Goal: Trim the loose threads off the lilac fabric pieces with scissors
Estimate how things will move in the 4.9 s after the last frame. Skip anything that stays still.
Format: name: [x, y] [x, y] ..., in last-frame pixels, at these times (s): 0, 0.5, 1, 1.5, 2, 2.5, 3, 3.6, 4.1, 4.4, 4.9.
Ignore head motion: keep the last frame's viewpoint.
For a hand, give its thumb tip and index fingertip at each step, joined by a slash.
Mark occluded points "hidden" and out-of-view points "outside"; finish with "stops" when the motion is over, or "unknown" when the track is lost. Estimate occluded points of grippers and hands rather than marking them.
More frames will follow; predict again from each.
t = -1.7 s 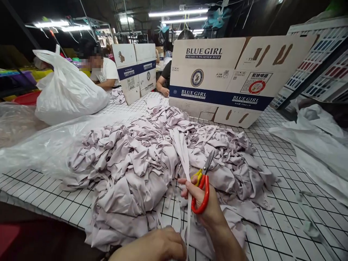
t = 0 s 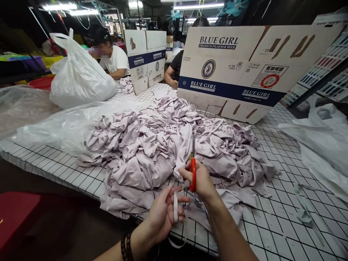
red and yellow scissors: [193, 165] [206, 162] [213, 176] [200, 177] [211, 200] [209, 201] [206, 201] [207, 202] [207, 202] [217, 194] [195, 158]
lilac fabric piece with straps: [183, 156] [184, 158] [185, 154] [184, 154] [186, 158] [186, 155] [185, 155] [186, 156] [187, 158] [187, 158] [184, 167]
left hand: [175, 184]/[186, 189] [181, 182]/[190, 185] [188, 181]/[193, 190] [184, 172]/[191, 183] [190, 182]/[190, 197] [190, 181]/[189, 195] [190, 183]/[188, 195] [191, 182]/[191, 194] [193, 181]/[192, 195] [192, 180]/[191, 195] [194, 194]/[198, 210]
right hand: [178, 168]/[187, 169] [188, 166]/[195, 165] [192, 177]/[200, 172] [185, 179]/[195, 180] [199, 206]/[207, 197] [198, 206]/[207, 197] [199, 204]/[207, 200] [197, 202]/[211, 206] [199, 201]/[215, 209] [203, 189]/[214, 203] [185, 164]/[195, 162]

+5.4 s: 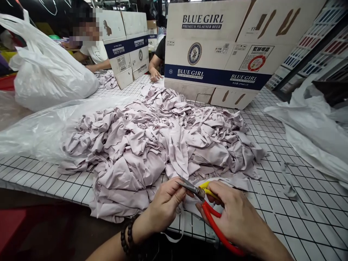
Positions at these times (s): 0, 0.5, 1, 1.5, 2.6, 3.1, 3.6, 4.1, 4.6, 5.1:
red and yellow scissors: [206, 200] [206, 201] [205, 202] [208, 177] hidden [206, 171] [212, 186] [207, 193] stops
lilac fabric piece with straps: [178, 156] [178, 156] [179, 157] [180, 162] [211, 176] [190, 180] [191, 188] [190, 193] [188, 194] [189, 196]
left hand: [187, 187]/[193, 199] [187, 188]/[192, 201] [185, 189]/[190, 202] [192, 194]/[196, 211] [216, 181]/[220, 197] [190, 172]/[195, 182] [185, 172]/[187, 185] [181, 178]/[183, 191] [184, 177]/[186, 191] [185, 176]/[188, 193]
right hand: [201, 203]/[210, 205] [200, 202]/[211, 206] [198, 202]/[215, 209] [191, 170]/[198, 178] unknown

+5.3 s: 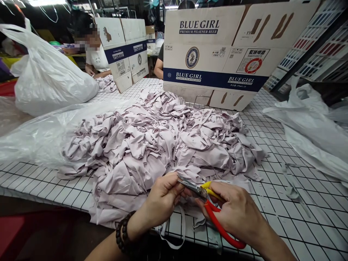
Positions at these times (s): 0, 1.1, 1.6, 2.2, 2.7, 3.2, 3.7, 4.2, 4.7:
red and yellow scissors: [208, 200] [239, 200] [222, 182] [205, 164] [200, 157] [195, 163] [177, 156] [198, 171] [199, 192]
lilac fabric piece with straps: [189, 201] [196, 196] [153, 58] hidden hidden hidden hidden hidden hidden
lilac fabric piece with straps: hidden hidden hidden [169, 137] [170, 144] [167, 147] [165, 148] [168, 154] [164, 152]
left hand: [187, 182]/[189, 199] [192, 200]/[186, 200] [158, 49]/[151, 57] [168, 129]/[165, 132] [175, 164]/[177, 174] [176, 170]/[178, 170] [171, 173]/[178, 176] [170, 183]/[181, 186] [173, 180]/[180, 189]
right hand: [200, 199]/[219, 206] [226, 196]/[230, 210] unknown

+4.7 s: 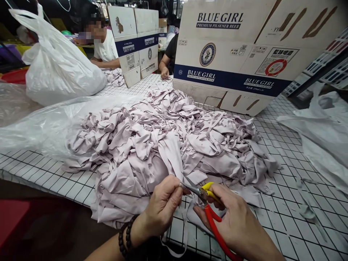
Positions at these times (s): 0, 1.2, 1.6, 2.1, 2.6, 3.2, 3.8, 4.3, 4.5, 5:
red and yellow scissors: [207, 203] [202, 204] [202, 205] [201, 204] [206, 202] [221, 171] [303, 196] [291, 198] [297, 195] [282, 178]
lilac fabric piece with straps: [172, 156] [170, 157] [170, 157] [170, 157] [170, 158] [184, 165] [229, 181] [227, 183] [233, 184] [226, 191]
left hand: [181, 189]/[187, 199] [181, 191]/[183, 203] [179, 190]/[184, 204] [177, 190]/[182, 205] [176, 188]/[180, 203] [189, 213]/[198, 208] [175, 163]/[177, 160] [170, 147]/[169, 151] [179, 145]/[175, 150] [194, 212]/[187, 224]
right hand: [198, 206]/[210, 206] [195, 204]/[209, 209] [193, 203]/[211, 211] [194, 202]/[215, 210] [191, 203]/[210, 209] [199, 170]/[209, 168] [261, 188]/[276, 190] [257, 190]/[269, 192] [262, 188]/[275, 189] [254, 174]/[265, 173]

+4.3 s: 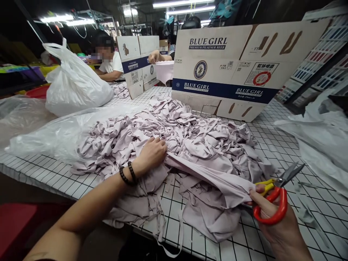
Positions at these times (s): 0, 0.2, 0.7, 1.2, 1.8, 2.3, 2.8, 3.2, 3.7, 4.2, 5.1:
red and yellow scissors: [275, 193] [280, 190] [265, 175] [261, 184] [221, 199] [222, 218] [215, 217] [214, 217] [213, 216] [214, 217] [225, 194]
lilac fabric piece with straps: [217, 181] [220, 181] [215, 187] [216, 199] [200, 195] [199, 204] [198, 206] [196, 207] [195, 206] [195, 208] [197, 200]
left hand: [166, 149]/[165, 153] [172, 146]/[169, 151] [185, 206]/[180, 220] [200, 223]/[201, 232] [200, 200]/[204, 213] [193, 191]/[195, 207] [190, 193]/[190, 211] [191, 192]/[189, 210] [194, 190]/[193, 208] [192, 192]/[192, 211] [202, 226]/[204, 211]
right hand: [244, 187]/[257, 189] [250, 185]/[262, 187] [240, 172]/[251, 171] [239, 186]/[255, 188] [198, 195]/[208, 197] [210, 224]/[219, 216] [204, 221]/[215, 219] [205, 218]/[217, 222] [203, 214]/[220, 225] [204, 214]/[221, 226] [199, 196]/[206, 197]

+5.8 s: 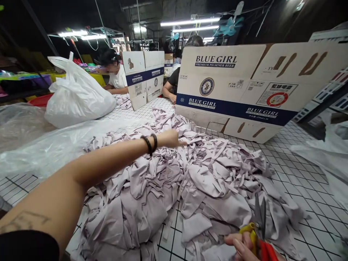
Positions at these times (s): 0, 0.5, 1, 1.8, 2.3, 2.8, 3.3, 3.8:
red and yellow scissors: [240, 242] [235, 221] [204, 214] outside outside [198, 214] [215, 240] [210, 257]
lilac fabric piece with straps: hidden [187, 169] [180, 193] [177, 197] [183, 201] [178, 195] stops
left hand: [186, 140]/[178, 140] [185, 170]/[183, 176] [168, 223]/[175, 226] [170, 226]/[177, 230] [179, 232]/[190, 249] [172, 231]/[181, 251] [176, 229]/[186, 238] [181, 229]/[183, 257]

